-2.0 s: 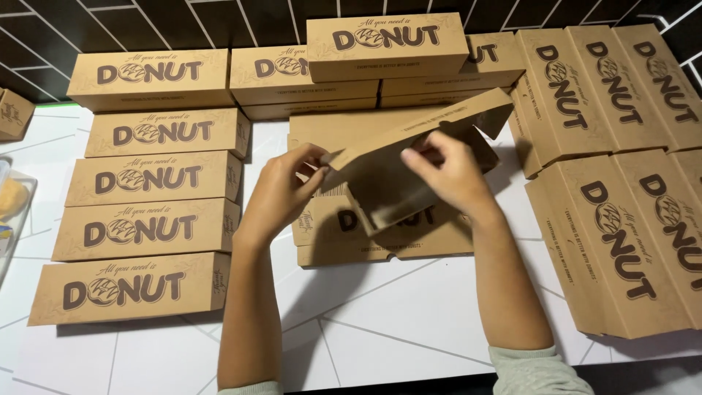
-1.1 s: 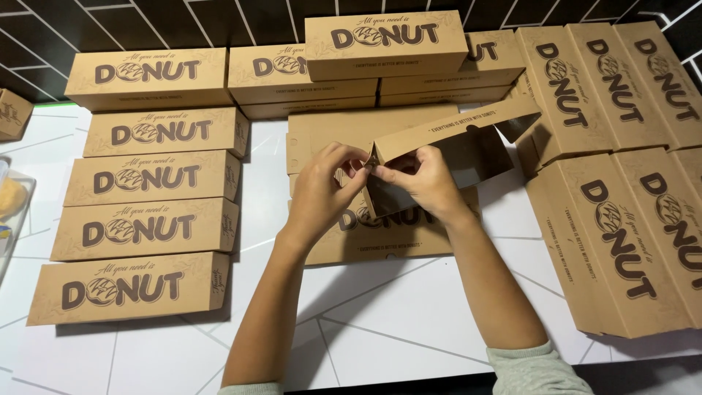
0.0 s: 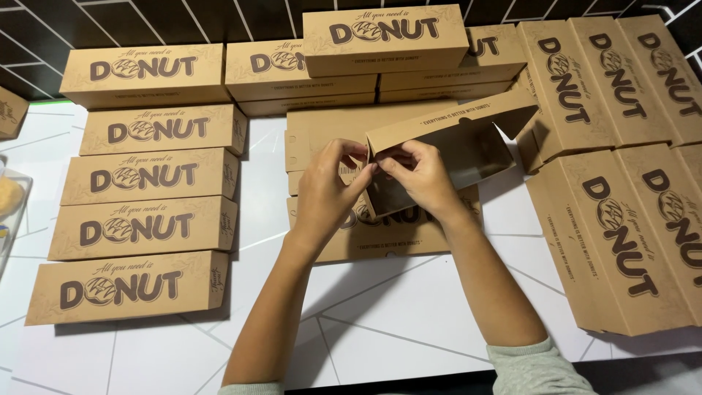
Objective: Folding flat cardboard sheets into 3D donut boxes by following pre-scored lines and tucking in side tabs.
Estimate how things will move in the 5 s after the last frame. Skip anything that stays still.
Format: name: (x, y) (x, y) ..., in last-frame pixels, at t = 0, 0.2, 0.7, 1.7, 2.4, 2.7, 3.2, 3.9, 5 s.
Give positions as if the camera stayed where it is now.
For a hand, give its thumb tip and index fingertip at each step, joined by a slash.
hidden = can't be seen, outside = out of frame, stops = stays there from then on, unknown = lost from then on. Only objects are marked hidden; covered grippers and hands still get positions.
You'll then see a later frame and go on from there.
brown cardboard donut box: (444, 153) (437, 152) (378, 160) (383, 162) (386, 167) (380, 159) (375, 145) (280, 122) (139, 116)
left hand: (373, 169)/(361, 154) (360, 161)/(350, 148) (290, 145)/(286, 123) (294, 159)/(298, 129) (333, 154)/(314, 137) (333, 147)/(310, 127) (308, 142)/(298, 135) (249, 120)/(242, 147) (220, 138)/(161, 116)
right hand: (379, 160)/(378, 154) (377, 162)/(364, 148) (459, 142)/(451, 118) (469, 163)/(451, 132) (448, 151)/(434, 143) (432, 149)/(427, 128) (438, 141)/(448, 108) (445, 137)/(441, 117) (419, 148)/(415, 135)

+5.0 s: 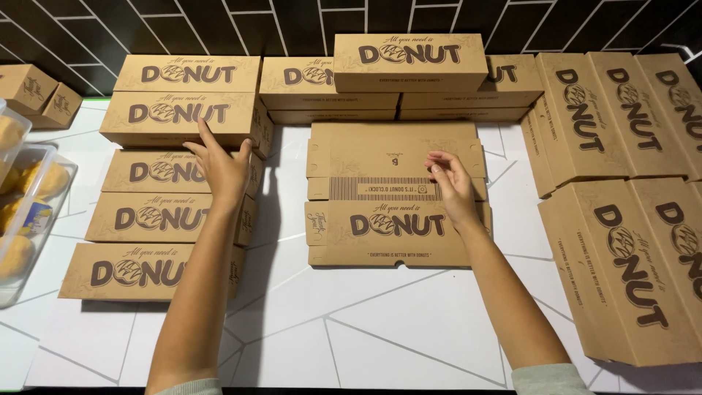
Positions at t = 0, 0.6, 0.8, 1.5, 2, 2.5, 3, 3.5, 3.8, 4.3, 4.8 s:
foldable cardboard donut box sheet: (397, 189) (397, 189) (397, 189) (399, 183) (445, 183) (401, 206) (396, 199) (395, 195) (394, 198) (394, 197) (390, 185)
left hand: (248, 143)/(199, 119) (382, 271)/(386, 236) (381, 266)/(383, 235) (316, 211)/(321, 206) (272, 173)/(270, 172) (315, 137)/(308, 134) (332, 153)/(315, 133) (343, 265)/(352, 253) (298, 254)/(295, 240) (325, 275)/(323, 260) (318, 232)/(313, 215)
right hand: (435, 166)/(432, 153) (400, 274)/(401, 235) (404, 271)/(406, 235) (510, 228)/(488, 214) (628, 186)/(627, 190) (491, 144)/(510, 121) (463, 146)/(474, 127) (444, 275)/(436, 261) (499, 267)/(497, 252) (466, 288)/(475, 275) (467, 243)/(476, 225)

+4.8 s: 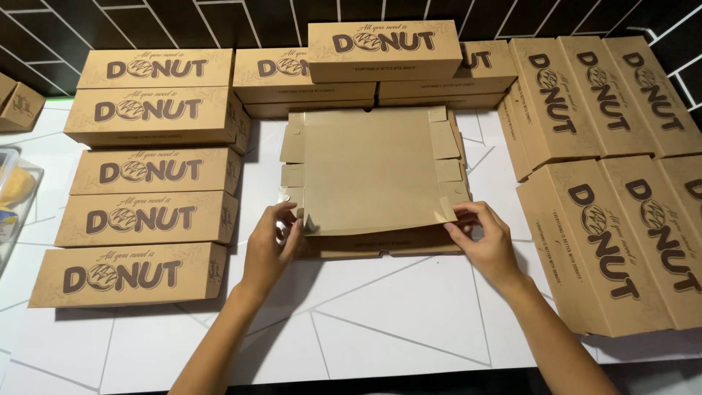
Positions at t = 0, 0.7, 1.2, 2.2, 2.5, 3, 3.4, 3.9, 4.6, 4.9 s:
left hand: (300, 224)/(294, 207) (304, 230)/(309, 208) (308, 236)/(306, 211) (429, 231)/(435, 218) (438, 223)/(439, 223) (438, 222)/(444, 216) (442, 223)/(447, 211) (444, 222)/(450, 212) (443, 224)/(450, 211) (437, 228)/(444, 217)
right hand: (448, 227)/(455, 209) (455, 216)/(447, 202) (454, 218)/(447, 203) (452, 217)/(447, 203) (475, 208)/(476, 202) (464, 202)/(459, 208) (460, 203)/(462, 214) (458, 202)/(461, 214) (456, 207)/(457, 214) (453, 209)/(464, 194)

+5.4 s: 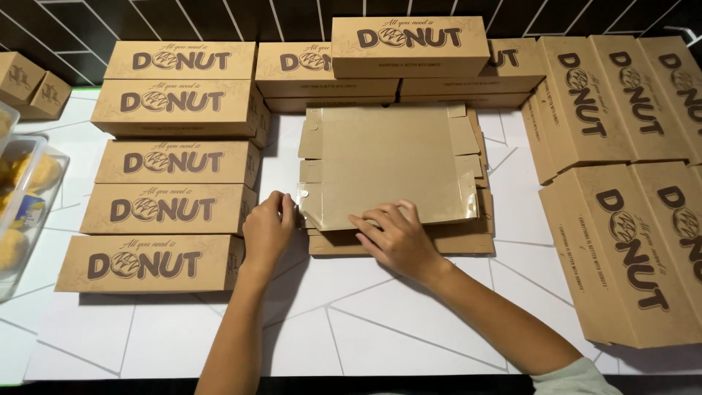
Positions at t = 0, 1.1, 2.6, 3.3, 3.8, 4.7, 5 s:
left hand: (286, 199)/(289, 210) (314, 205)/(319, 215) (317, 202)/(323, 210) (328, 202)/(313, 186) (309, 167)/(303, 167) (333, 163)/(294, 148) (333, 164)/(301, 149)
right hand: (358, 235)/(350, 219) (331, 225)/(325, 212) (334, 224)/(324, 211) (480, 159)/(479, 156) (490, 159)/(487, 162) (446, 160)/(488, 132) (447, 160)/(482, 141)

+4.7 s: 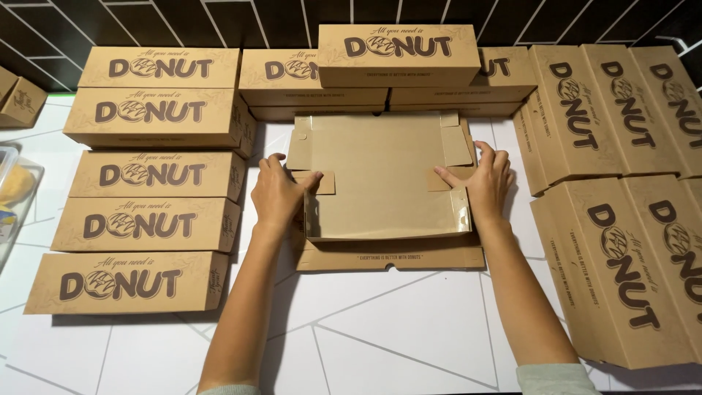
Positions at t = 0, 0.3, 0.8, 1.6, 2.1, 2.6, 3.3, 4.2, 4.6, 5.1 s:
foldable cardboard donut box sheet: (381, 178) (381, 177) (385, 180) (390, 177) (385, 167) (388, 165) (388, 180) (387, 185) (388, 173) (386, 165)
left hand: (320, 175)/(280, 159) (321, 176)/(287, 160) (314, 175)/(308, 174) (322, 159)/(318, 163) (309, 169)/(315, 170) (324, 158)/(324, 156) (312, 173)/(312, 163) (343, 160)/(326, 172) (328, 160)/(316, 172) (315, 156)/(320, 172)
right hand: (437, 171)/(479, 143) (438, 170)/(473, 152) (442, 175)/(454, 179) (468, 149)/(466, 140) (459, 156)/(451, 157) (457, 153)/(450, 152) (451, 166)/(447, 165) (435, 155)/(441, 168) (455, 155)/(460, 156) (465, 150)/(467, 162)

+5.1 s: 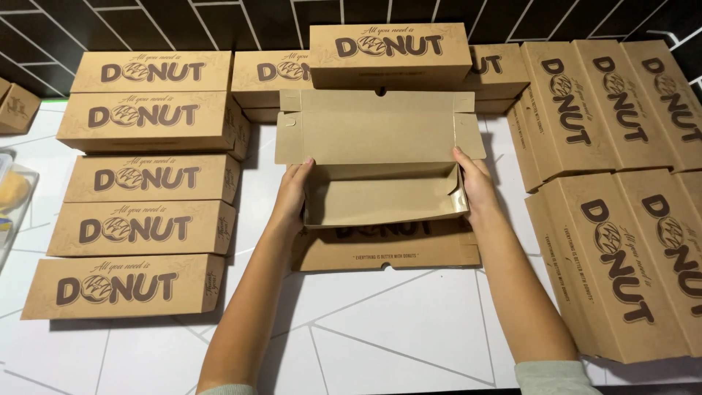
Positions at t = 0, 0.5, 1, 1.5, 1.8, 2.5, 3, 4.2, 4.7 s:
foldable cardboard donut box sheet: (381, 165) (376, 159) (381, 155) (382, 166) (383, 165) (362, 151) (367, 158) (353, 161) (353, 161)
left hand: (310, 157)/(315, 172) (296, 154)/(302, 169) (310, 143)/(308, 161) (312, 167)/(307, 163) (320, 151)/(317, 161) (293, 160)/(297, 171) (270, 156)/(240, 142) (426, 185)/(423, 184) (427, 187)/(425, 184)
right hand: (459, 148)/(461, 160) (448, 151)/(450, 158) (457, 163)/(456, 166) (452, 170)/(448, 166) (461, 145)/(457, 156) (437, 160)/(437, 149) (435, 170)/(440, 163) (429, 174)/(441, 166) (431, 168)/(436, 166)

